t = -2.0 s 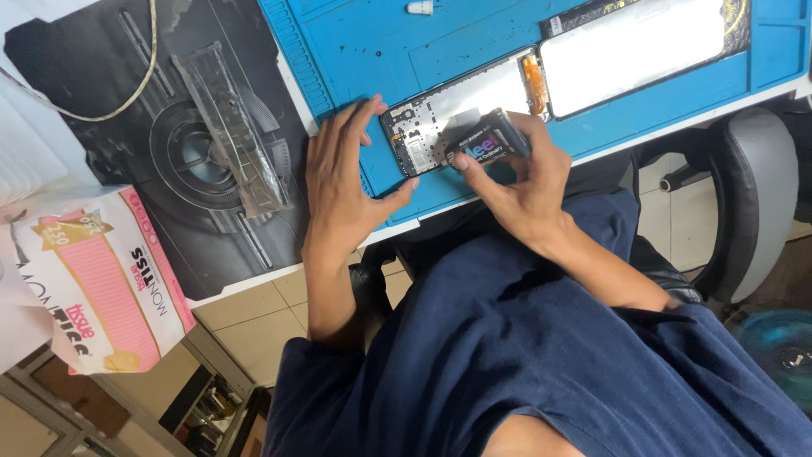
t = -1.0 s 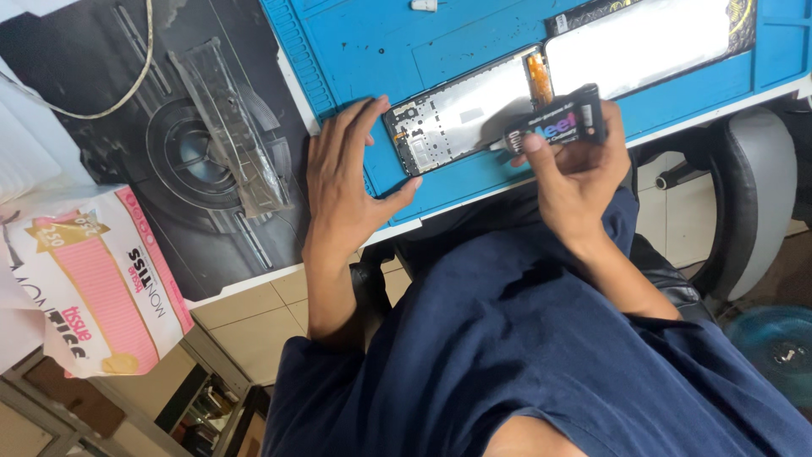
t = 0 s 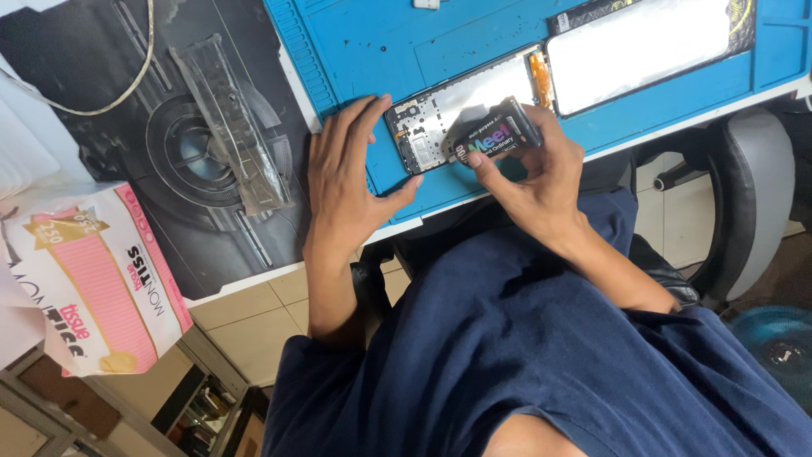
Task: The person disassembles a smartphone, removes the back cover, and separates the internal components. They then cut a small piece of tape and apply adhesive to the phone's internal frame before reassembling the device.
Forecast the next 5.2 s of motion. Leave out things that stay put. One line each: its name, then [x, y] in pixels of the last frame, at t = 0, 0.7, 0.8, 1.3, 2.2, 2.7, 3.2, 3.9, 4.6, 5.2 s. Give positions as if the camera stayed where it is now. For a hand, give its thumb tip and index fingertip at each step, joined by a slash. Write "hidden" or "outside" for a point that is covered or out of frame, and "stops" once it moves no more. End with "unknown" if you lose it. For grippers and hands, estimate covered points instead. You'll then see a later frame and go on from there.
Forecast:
black Meet glue tube: [496, 135] [501, 135] [503, 134] [509, 132] [519, 130] [522, 131] [518, 133] [531, 128] [534, 129] [541, 127]
right hand: [475, 155]/[500, 111] [477, 154]/[505, 112] [479, 153]/[506, 111] [485, 150]/[513, 111] [493, 145]/[523, 106] [495, 145]/[526, 107] [490, 148]/[521, 110] [502, 140]/[535, 104] [505, 141]/[537, 104] [511, 140]/[543, 104]

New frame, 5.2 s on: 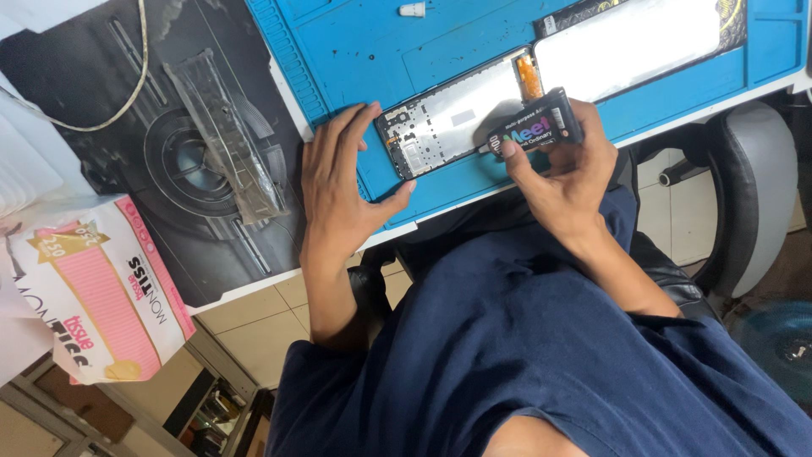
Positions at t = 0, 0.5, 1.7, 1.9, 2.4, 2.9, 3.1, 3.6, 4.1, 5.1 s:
black Meet glue tube: [535, 127] [547, 124] [542, 126] [547, 126] [551, 125] [550, 125] [556, 124] [558, 124] stops
right hand: [506, 140]/[537, 103] [516, 136]/[551, 102] [515, 140]/[548, 109] [519, 139]/[553, 112] [524, 137]/[558, 112] [522, 137]/[556, 113] [526, 137]/[559, 113] [529, 135]/[563, 112] [529, 135]/[564, 110] [535, 135]/[570, 115]

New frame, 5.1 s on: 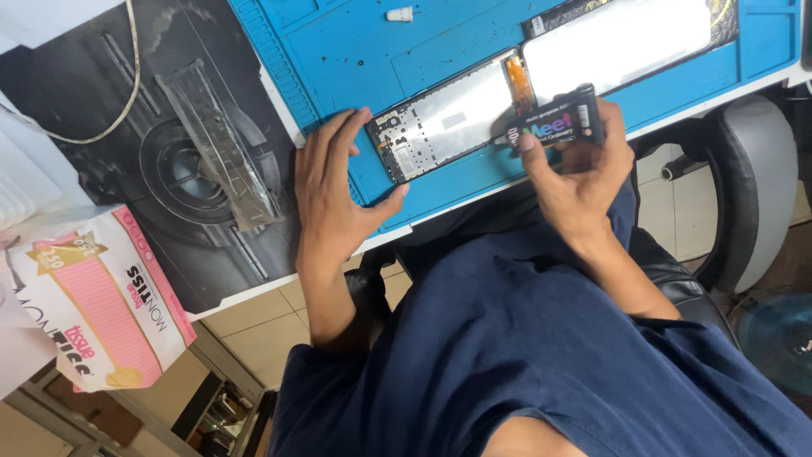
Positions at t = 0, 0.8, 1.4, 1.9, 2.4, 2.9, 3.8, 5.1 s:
black Meet glue tube: [556, 122] [570, 118] [558, 122] [558, 121] [566, 120] [577, 116] [584, 112] [596, 115]
right hand: [528, 133]/[562, 112] [539, 128]/[577, 109] [531, 133]/[566, 113] [531, 133]/[565, 113] [540, 132]/[575, 111] [549, 124]/[585, 106] [554, 122]/[593, 96] [564, 120]/[608, 93]

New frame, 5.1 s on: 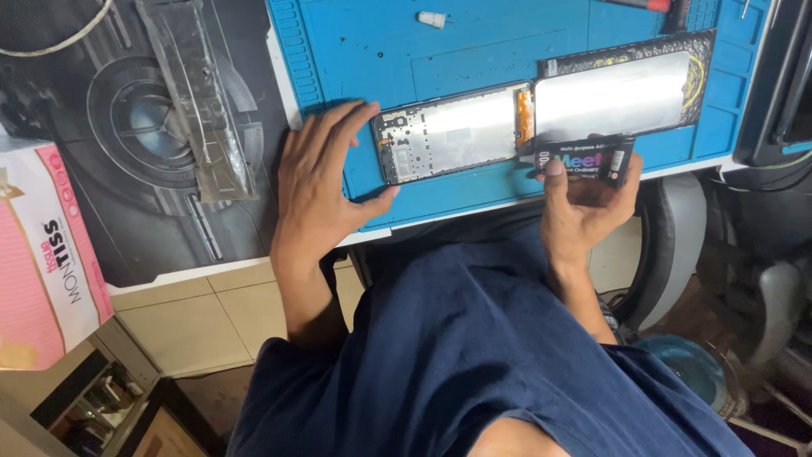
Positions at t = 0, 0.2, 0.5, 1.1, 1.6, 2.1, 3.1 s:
black Meet glue tube: [582, 160] [565, 160] [578, 157] stops
right hand: [554, 158]/[596, 143] [538, 161]/[576, 145] [548, 156]/[589, 142] [548, 154]/[586, 143] [554, 152]/[593, 139] stops

